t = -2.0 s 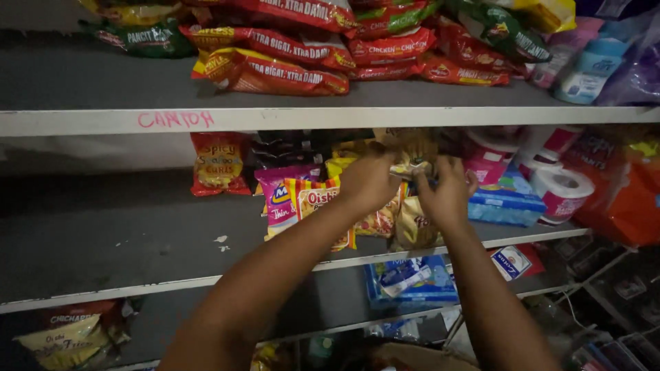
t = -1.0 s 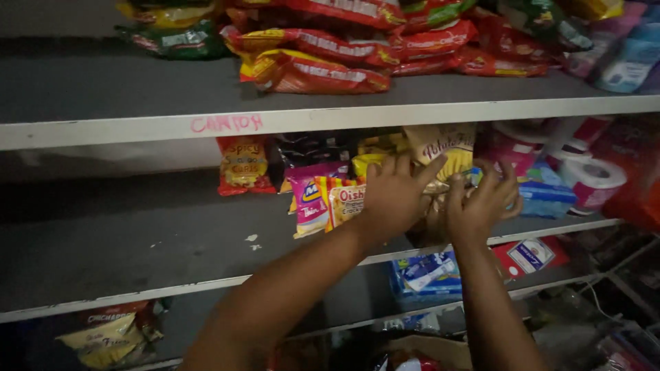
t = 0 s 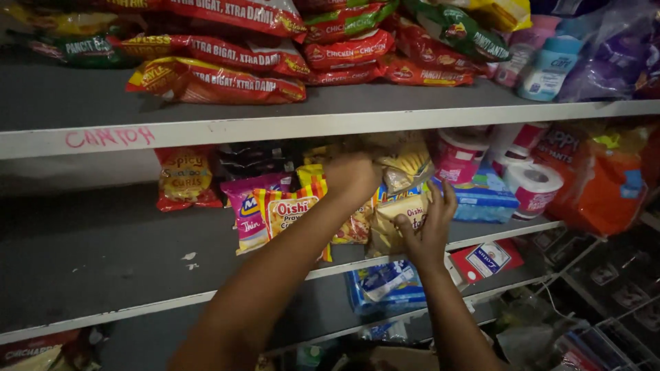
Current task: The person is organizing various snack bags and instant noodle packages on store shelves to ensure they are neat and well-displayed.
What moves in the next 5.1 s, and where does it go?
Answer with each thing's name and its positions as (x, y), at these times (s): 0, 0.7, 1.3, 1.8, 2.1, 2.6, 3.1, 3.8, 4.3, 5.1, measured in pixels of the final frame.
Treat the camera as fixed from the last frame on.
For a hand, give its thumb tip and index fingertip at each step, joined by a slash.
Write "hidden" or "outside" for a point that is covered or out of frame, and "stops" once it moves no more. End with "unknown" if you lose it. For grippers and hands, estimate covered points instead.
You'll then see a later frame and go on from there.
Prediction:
tan Oishi Potato Fries bag: (404, 161) (428, 166) (430, 167) (398, 148) (378, 157) stops
tan Oishi Potato Fries bag: (400, 221) (391, 223) (407, 226) (394, 221) (388, 226) (379, 233) (393, 226) stops
red Spicy Seafood Curls bag: (187, 178) (187, 178) (187, 178) (187, 178) (187, 178) (187, 178) (187, 178) (180, 176) (142, 173) (317, 149)
left hand: (378, 169)/(373, 162) (366, 209)/(372, 201) (406, 213)/(407, 178) (389, 156)/(386, 153) (351, 148)/(342, 140) (355, 173)/(353, 171) (304, 186)/(308, 176) (176, 206)/(142, 175) (128, 195)/(105, 181) (309, 167)/(286, 159)
right hand: (397, 213)/(432, 182) (407, 208)/(433, 188) (432, 213)/(450, 199) (417, 197)/(436, 171) (397, 195)/(418, 169) (384, 191)/(395, 169) (335, 205)/(347, 180) (176, 247)/(163, 212) (156, 240)/(150, 216) (330, 192)/(335, 162)

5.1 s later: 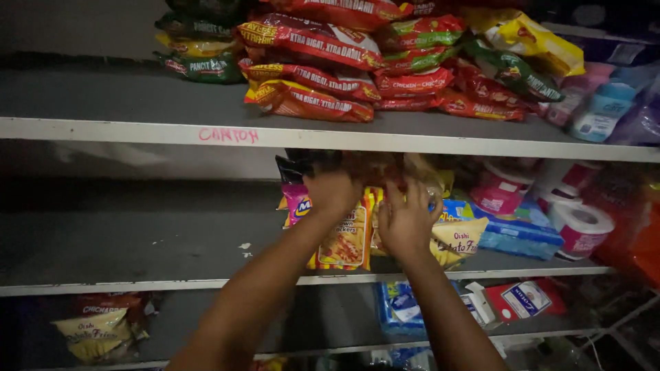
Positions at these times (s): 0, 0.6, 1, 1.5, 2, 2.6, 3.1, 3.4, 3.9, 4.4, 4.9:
yellow Xtra Big noodle pack: (335, 10) (335, 10) (328, 7) outside (314, 57) (198, 218) (204, 229) (203, 229) (194, 212) (191, 241) (191, 241)
dark red Xtra Big noodle pack: (309, 43) (309, 43) (309, 43) (309, 43) hidden hidden hidden hidden hidden (264, 38) (316, 35)
left hand: (365, 182)/(343, 174) (325, 69)/(311, 23) (299, 3)/outside (292, 34)/outside (215, 86)/(177, 49) (157, 229)/(146, 215) (169, 226)/(170, 217) (183, 231)/(181, 226) (182, 239)/(180, 231) (209, 31)/(199, 1) (285, 21)/outside
right hand: (384, 206)/(391, 179) (396, 60)/(418, 26) (353, 17)/outside (360, 29)/(389, 4) (318, 114)/(353, 86) (224, 238)/(231, 224) (227, 242)/(229, 222) (212, 252)/(205, 233) (208, 238)/(201, 224) (316, 68)/(315, 48) (356, 33)/(369, 25)

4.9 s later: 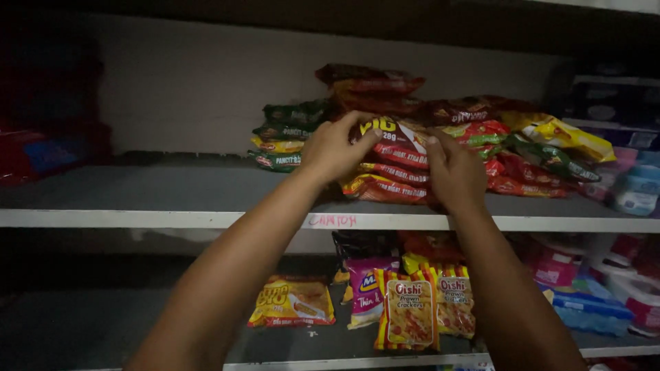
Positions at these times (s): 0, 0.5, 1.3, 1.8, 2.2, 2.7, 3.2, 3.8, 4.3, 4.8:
dark red Xtra Big noodle pack: (394, 139) (421, 111) (321, 288) (280, 286) (279, 293) (280, 283) (288, 294) stops
dark red Xtra Big noodle pack: (392, 171) (392, 171) (392, 171) (392, 171) (392, 171) (392, 171) (381, 159) (387, 162) (392, 139) (396, 172)
left hand: (381, 133)/(369, 116) (370, 147)/(373, 99) (283, 319)/(272, 299) (256, 291)/(248, 274) (248, 282)/(251, 273) (265, 289)/(274, 275) (358, 146)/(342, 134) (375, 171)/(363, 139) (372, 145)/(362, 126) (332, 213)/(337, 200)
right hand: (430, 138)/(435, 131) (427, 153)/(451, 127) (336, 321)/(355, 301) (298, 300)/(304, 275) (305, 296)/(305, 282) (301, 304)/(295, 288) (426, 162)/(436, 148) (407, 174)/(423, 154) (416, 185)/(436, 151) (410, 219)/(445, 199)

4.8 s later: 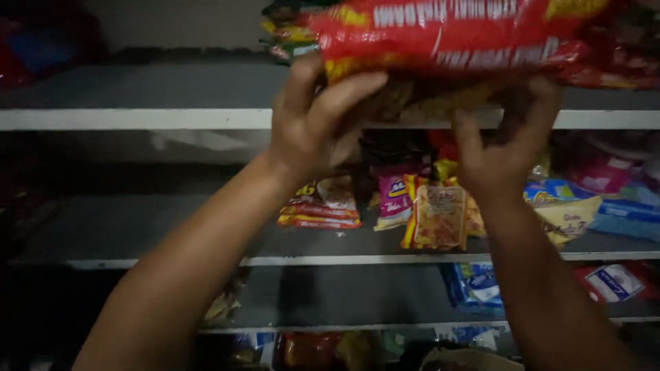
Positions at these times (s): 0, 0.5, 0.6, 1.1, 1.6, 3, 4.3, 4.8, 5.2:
dark red Xtra Big noodle pack: (322, 198) (322, 198) (322, 198) (322, 198) (301, 208) hidden hidden hidden hidden
dark red Xtra Big noodle pack: (449, 52) (303, 189) (299, 189) (307, 188) (303, 183) (299, 155) (332, 162) stops
yellow Xtra Big noodle pack: (420, 80) (420, 80) (420, 80) (420, 80) (420, 80) (420, 80) (443, 60) (448, 52) outside
left hand: (365, 103)/(376, 79) (274, 202)/(277, 172) (274, 194)/(276, 170) (293, 183)/(282, 170) (287, 194)/(275, 183) (298, 175)/(285, 153) (426, 32)/(390, 17) (421, 76)/(422, 10) (409, 67)/outside
right hand: (461, 113)/(515, 84) (339, 213)/(352, 193) (336, 204)/(347, 185) (345, 185)/(357, 180) (337, 189)/(348, 181) (316, 176)/(323, 155) (487, 56)/(506, 41) (472, 76)/(498, 29) (504, 71)/(564, 30)

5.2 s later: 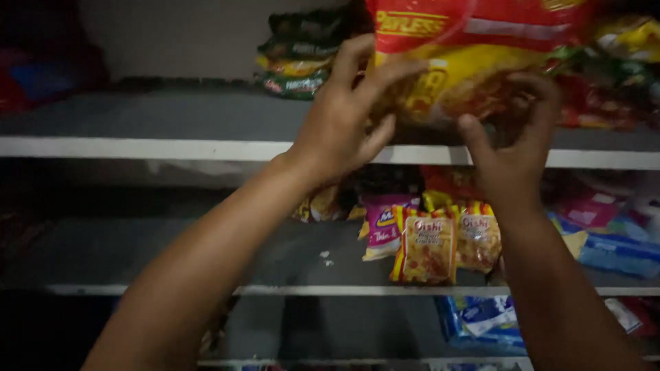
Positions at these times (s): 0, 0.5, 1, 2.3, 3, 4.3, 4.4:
yellow Xtra Big noodle pack: (469, 62) (329, 207) (308, 206) (296, 197) (302, 203) stops
left hand: (384, 116)/(406, 64) (291, 233)/(292, 220) (290, 234)/(284, 200) (298, 236)/(301, 222) (374, 43)/outside (373, 17)/(385, 4) (362, 28)/(365, 19)
right hand: (466, 121)/(510, 91) (344, 233)/(364, 219) (324, 224)/(326, 207) (314, 237)/(315, 222) (423, 41)/(430, 23) (430, 27)/outside (420, 30)/outside

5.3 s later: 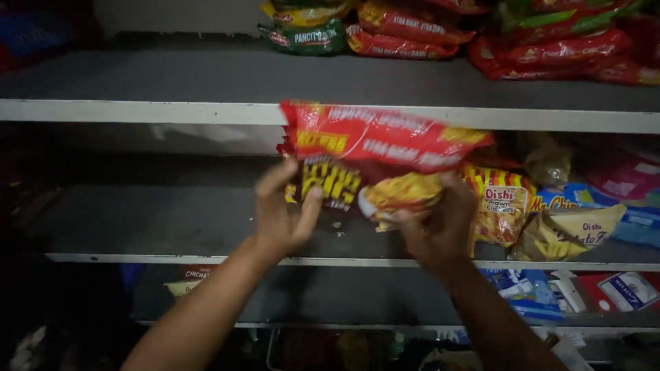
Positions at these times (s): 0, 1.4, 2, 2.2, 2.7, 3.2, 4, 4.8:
dark red Xtra Big noodle pack: (379, 165) (317, 179) (329, 188) (329, 188) (329, 188) (329, 188) (329, 188) hidden
yellow and red noodle pack: hidden hidden outside outside outside outside outside (381, 185)
left hand: (315, 189)/(288, 165) (324, 212)/(331, 195) outside outside outside outside outside (339, 197)/(325, 160)
right hand: (407, 212)/(446, 180) (341, 211)/(343, 197) outside outside outside outside outside (412, 221)/(442, 196)

